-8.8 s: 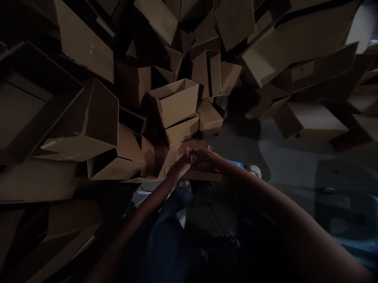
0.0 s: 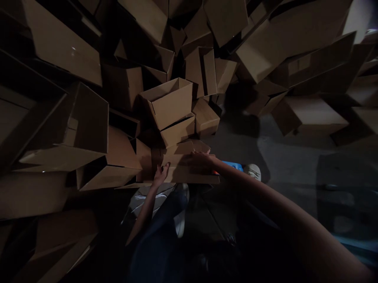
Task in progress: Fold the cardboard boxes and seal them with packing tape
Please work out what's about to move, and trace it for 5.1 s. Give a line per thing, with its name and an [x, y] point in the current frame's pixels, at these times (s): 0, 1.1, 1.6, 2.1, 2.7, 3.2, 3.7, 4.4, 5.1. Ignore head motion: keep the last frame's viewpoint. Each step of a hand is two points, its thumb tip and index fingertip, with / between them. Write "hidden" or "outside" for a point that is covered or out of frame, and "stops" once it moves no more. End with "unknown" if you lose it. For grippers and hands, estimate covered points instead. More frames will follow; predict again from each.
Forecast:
left hand: [167, 164]/[163, 162] [170, 164]/[171, 165] [170, 164]/[169, 167] [170, 165]/[169, 168] [169, 166]/[169, 172] [166, 166]/[169, 171] [165, 165]/[167, 167] [194, 153]/[194, 145] [204, 156]/[202, 148]

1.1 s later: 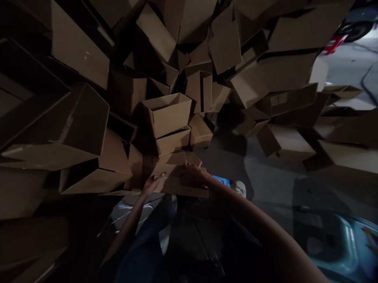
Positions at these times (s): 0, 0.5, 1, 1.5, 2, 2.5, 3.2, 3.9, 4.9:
blue and orange tape dispenser: [220, 182] [220, 182] [220, 182] [220, 182] [220, 182] [220, 182] [216, 183] [215, 182] [244, 186]
left hand: [162, 173]/[162, 174] [162, 173]/[160, 175] [162, 174]/[160, 177] [161, 174]/[160, 181] [158, 175]/[160, 180] [157, 173]/[158, 176] [187, 164]/[188, 156] [196, 168]/[195, 160] [198, 168]/[194, 161]
right hand: [182, 173]/[182, 168] [182, 174]/[181, 169] [182, 174]/[181, 169] [181, 175]/[182, 168] [181, 178]/[181, 168] [184, 177]/[183, 165] [220, 190]/[213, 175] [222, 187]/[214, 177] [249, 192]/[244, 180]

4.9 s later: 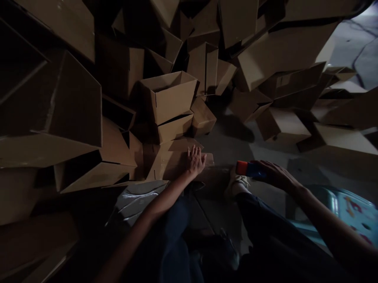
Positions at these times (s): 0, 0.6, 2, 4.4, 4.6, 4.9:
small cardboard box: [179, 164] [182, 164] [182, 165] [172, 168] [174, 165] [184, 161]
blue and orange tape dispenser: [250, 170] [244, 168] [228, 168] [221, 176] stops
left hand: [205, 154]/[200, 148] [211, 159]/[208, 148] [215, 173]/[216, 171] [199, 162]/[205, 154] [191, 157]/[182, 144] [188, 154]/[184, 150]
right hand: [255, 175]/[250, 163] [249, 175]/[244, 163] [234, 173]/[229, 162] [195, 170]/[193, 169] [200, 169]/[197, 174] [205, 162]/[197, 160]

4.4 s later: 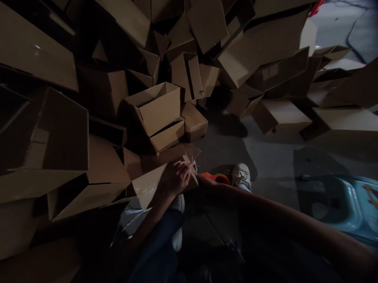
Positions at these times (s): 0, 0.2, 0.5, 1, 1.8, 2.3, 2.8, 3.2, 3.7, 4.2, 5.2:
small cardboard box: [165, 179] [169, 176] [175, 172] [186, 161] [180, 166] [179, 166] [180, 165] [179, 165] [179, 164] [179, 166] [177, 167]
left hand: [190, 170]/[195, 161] [181, 166]/[171, 154] [176, 164]/[173, 160] [180, 177]/[177, 170] [183, 169]/[181, 172] [188, 171]/[187, 176] [188, 171]/[188, 175] [187, 172]/[187, 175] [174, 160]/[177, 149] [190, 145]/[191, 141] [186, 148]/[187, 142]
right hand: [191, 177]/[189, 177] [195, 177]/[192, 182] [197, 169]/[190, 168] [207, 165]/[207, 147] [200, 178]/[201, 151] [199, 176]/[197, 150] [196, 173]/[182, 162] [189, 182]/[185, 175] [189, 175]/[184, 173] [192, 177]/[186, 174] [189, 175]/[186, 171]

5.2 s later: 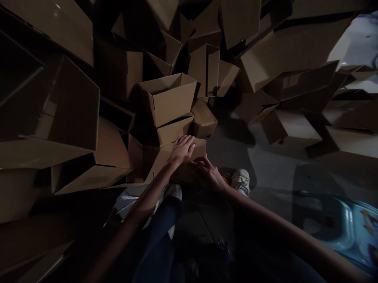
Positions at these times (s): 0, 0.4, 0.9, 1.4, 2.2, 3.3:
left hand: [194, 144]/[195, 138] [195, 145]/[196, 139] [197, 148]/[197, 141] [197, 149]/[199, 143] [197, 150]/[200, 143] [196, 166]/[180, 140]
right hand: [194, 171]/[190, 167] [193, 173]/[202, 149] [185, 174]/[201, 146] [189, 166]/[202, 142] [194, 172]/[202, 143] [196, 162]/[205, 141]

